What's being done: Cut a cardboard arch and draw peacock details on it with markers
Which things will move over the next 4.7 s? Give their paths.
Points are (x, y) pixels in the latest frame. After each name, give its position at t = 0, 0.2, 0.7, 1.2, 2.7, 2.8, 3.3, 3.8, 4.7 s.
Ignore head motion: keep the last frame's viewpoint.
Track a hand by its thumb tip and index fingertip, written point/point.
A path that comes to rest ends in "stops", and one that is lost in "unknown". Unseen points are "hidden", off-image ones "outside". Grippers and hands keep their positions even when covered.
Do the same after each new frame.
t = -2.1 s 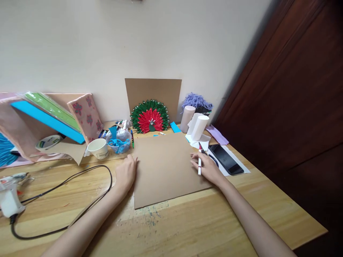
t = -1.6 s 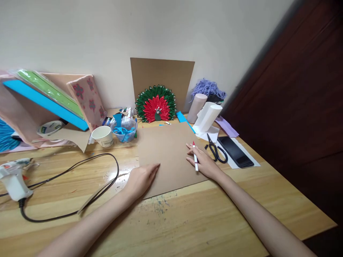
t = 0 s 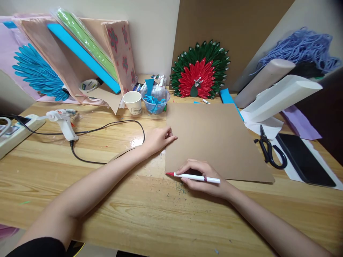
white marker with red tip: (194, 177) (193, 178) (194, 170) (198, 165) (192, 172) (192, 173) (192, 163) (196, 154) (210, 145)
right hand: (184, 180)/(178, 177) (184, 180)/(177, 177) (184, 170)/(179, 167) (188, 161)/(182, 158) (189, 176)/(181, 173) (189, 176)/(181, 174) (190, 164)/(181, 161) (193, 155)/(185, 149) (207, 143)/(201, 140)

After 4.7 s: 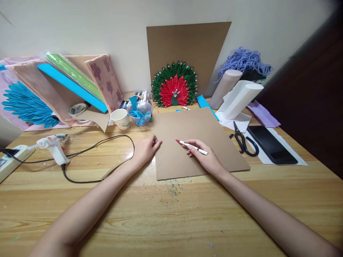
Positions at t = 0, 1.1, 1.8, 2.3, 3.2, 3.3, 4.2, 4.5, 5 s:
white marker with red tip: (192, 147) (222, 152) (242, 167) (254, 179) (201, 156) (195, 149) (186, 150) (182, 151) (179, 156)
right hand: (189, 145)/(184, 143) (219, 148)/(213, 147) (236, 161)/(231, 161) (248, 171)/(241, 171) (196, 153)/(191, 150) (190, 146)/(187, 145) (182, 148)/(180, 146) (179, 151)/(176, 150) (176, 156)/(172, 153)

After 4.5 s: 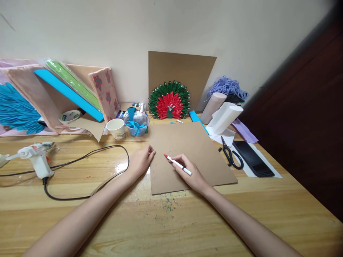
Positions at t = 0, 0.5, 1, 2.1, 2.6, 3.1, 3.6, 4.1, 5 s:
white marker with red tip: (178, 164) (175, 169) (173, 174) (174, 189) (175, 171) (176, 167) (180, 163) (184, 160) (185, 160)
right hand: (175, 164)/(172, 162) (172, 169)/(168, 166) (171, 177)/(166, 172) (172, 194)/(167, 191) (172, 173)/(168, 170) (173, 168)/(169, 164) (177, 163)/(174, 160) (182, 161)/(179, 158) (182, 161)/(179, 158)

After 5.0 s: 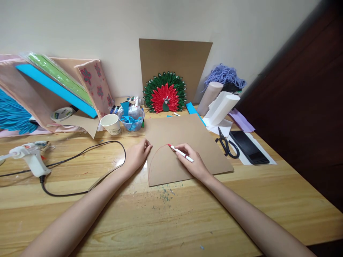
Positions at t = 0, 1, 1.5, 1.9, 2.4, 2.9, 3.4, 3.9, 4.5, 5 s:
white marker with red tip: (181, 153) (190, 152) (215, 136) (218, 151) (192, 140) (193, 138) (197, 140) (205, 145) (212, 153) (214, 159)
left hand: (151, 146)/(149, 146) (151, 146)/(149, 146) (147, 143)/(145, 143) (144, 141)/(141, 141) (148, 145)/(147, 146) stops
right hand: (178, 153)/(175, 151) (185, 150)/(185, 149) (209, 133)/(206, 132) (214, 147)/(209, 146) (180, 139)/(186, 142) (181, 137)/(188, 143) (188, 141)/(193, 145) (195, 147)/(201, 149) (200, 154)/(207, 157) (203, 160)/(211, 162)

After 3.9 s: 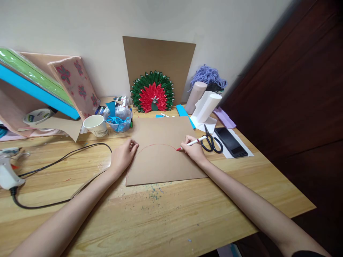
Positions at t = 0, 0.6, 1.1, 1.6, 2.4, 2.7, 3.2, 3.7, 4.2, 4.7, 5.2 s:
white marker with red tip: (191, 143) (198, 150) (200, 155) (202, 161) (215, 150) (193, 142) (188, 139) (195, 140) (204, 148) (212, 157) (214, 160)
left hand: (137, 145)/(136, 146) (137, 145)/(135, 146) (137, 145)/(136, 146) (137, 145)/(136, 145) (136, 145)/(131, 153) (137, 146)/(131, 154) (137, 146)/(131, 154) (138, 146)/(131, 155) (138, 146)/(131, 154) (139, 145)/(132, 154) (137, 144)/(131, 147)
right hand: (182, 145)/(188, 147) (188, 151)/(194, 154) (190, 157)/(197, 159) (193, 166)/(200, 167) (200, 143)/(202, 149) (181, 141)/(181, 142) (176, 138)/(183, 142) (183, 142)/(189, 144) (192, 149)/(198, 151) (200, 161)/(207, 162) (201, 166)/(209, 166)

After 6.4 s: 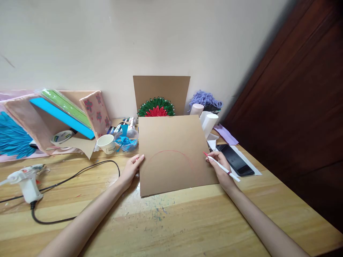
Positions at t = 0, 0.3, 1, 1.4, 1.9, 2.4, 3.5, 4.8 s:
brown cardboard sheet: (175, 153) (175, 163) stops
white marker with red tip: (222, 167) (203, 164) (185, 154) (190, 152) (193, 150) (183, 155) (185, 155) (196, 154)
left hand: (146, 156)/(148, 159) (151, 164)/(144, 170) stops
right hand: (209, 157)/(209, 156) (190, 161)/(191, 162) (174, 153)/(180, 157) (181, 155)/(185, 156) (188, 155)/(191, 155) (173, 154)/(175, 154) (179, 154)/(183, 156) (193, 153)/(197, 154)

